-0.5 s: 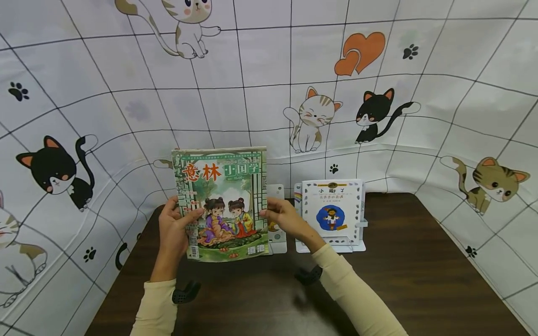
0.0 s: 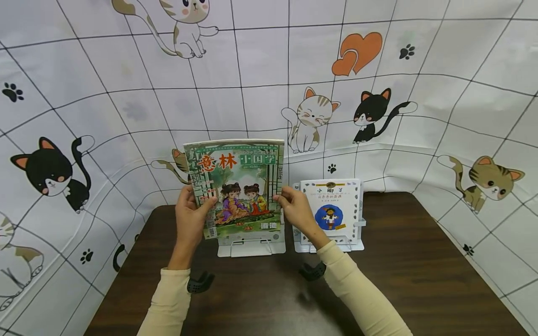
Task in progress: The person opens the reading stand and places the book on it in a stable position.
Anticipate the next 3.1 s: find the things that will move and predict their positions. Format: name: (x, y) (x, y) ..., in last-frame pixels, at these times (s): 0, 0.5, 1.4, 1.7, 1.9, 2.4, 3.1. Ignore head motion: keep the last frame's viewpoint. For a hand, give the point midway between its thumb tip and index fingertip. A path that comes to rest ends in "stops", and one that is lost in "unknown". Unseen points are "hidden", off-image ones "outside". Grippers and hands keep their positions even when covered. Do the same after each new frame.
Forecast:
green illustrated magazine: (238, 191) (241, 187) (241, 191) (243, 193) (243, 195) (245, 200) hidden

